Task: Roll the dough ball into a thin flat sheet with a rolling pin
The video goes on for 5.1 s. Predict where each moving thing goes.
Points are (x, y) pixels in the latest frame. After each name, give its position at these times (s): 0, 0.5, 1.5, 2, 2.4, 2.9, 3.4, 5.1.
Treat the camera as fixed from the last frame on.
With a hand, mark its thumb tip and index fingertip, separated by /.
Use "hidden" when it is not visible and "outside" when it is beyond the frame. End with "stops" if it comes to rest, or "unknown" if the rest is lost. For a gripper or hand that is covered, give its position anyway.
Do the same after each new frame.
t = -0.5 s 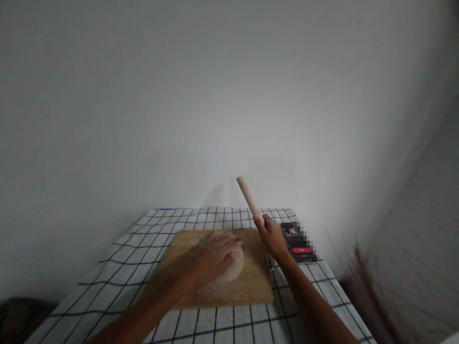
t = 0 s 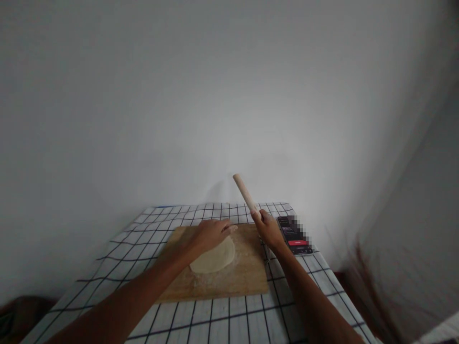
wooden rolling pin: (251, 204) (215, 249) (222, 240) (219, 248) (212, 269) (219, 243) (222, 246) (224, 242)
left hand: (234, 230)/(227, 235) (200, 224)/(203, 224) (212, 222)/(216, 220) (204, 244)/(211, 238) (198, 280)/(206, 253) (205, 234)/(210, 231) (208, 244)/(210, 234) (208, 227)/(216, 223)
right hand: (254, 212)/(256, 223) (228, 256)/(237, 256) (242, 230)/(239, 227) (240, 240)/(236, 236) (239, 278)/(235, 252) (234, 228)/(234, 225) (238, 237)/(234, 233) (238, 236)/(236, 234)

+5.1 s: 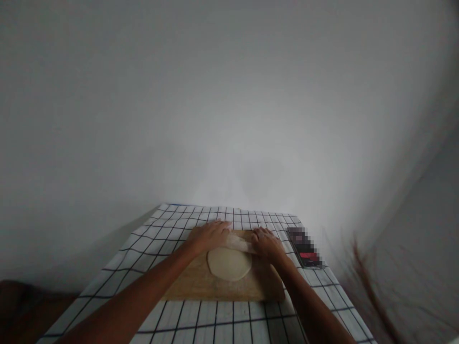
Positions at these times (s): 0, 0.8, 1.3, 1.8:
wooden rolling pin: (240, 245) (231, 271) (241, 248) (246, 247)
left hand: (227, 229)/(232, 225) (216, 299)/(225, 269) (234, 230)/(240, 224) (245, 225)/(249, 223)
right hand: (254, 241)/(251, 239) (254, 275)/(249, 257) (258, 253)/(251, 246) (261, 256)/(253, 245)

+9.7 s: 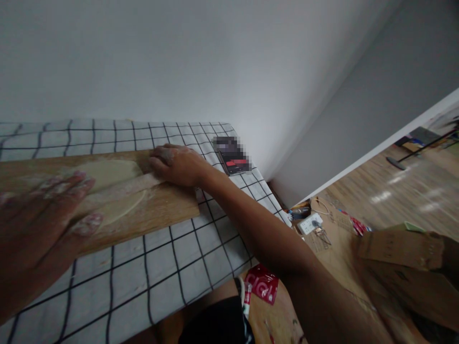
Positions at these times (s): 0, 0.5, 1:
right hand: (147, 157)/(155, 162) (151, 159)/(153, 161) (156, 161)/(154, 163)

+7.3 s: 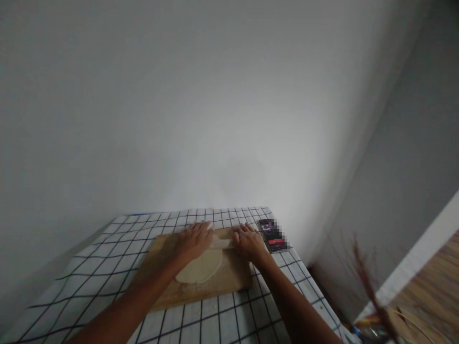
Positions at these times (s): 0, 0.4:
wooden rolling pin: (219, 244) (217, 255)
right hand: (236, 234)/(235, 232) (235, 255)/(235, 246)

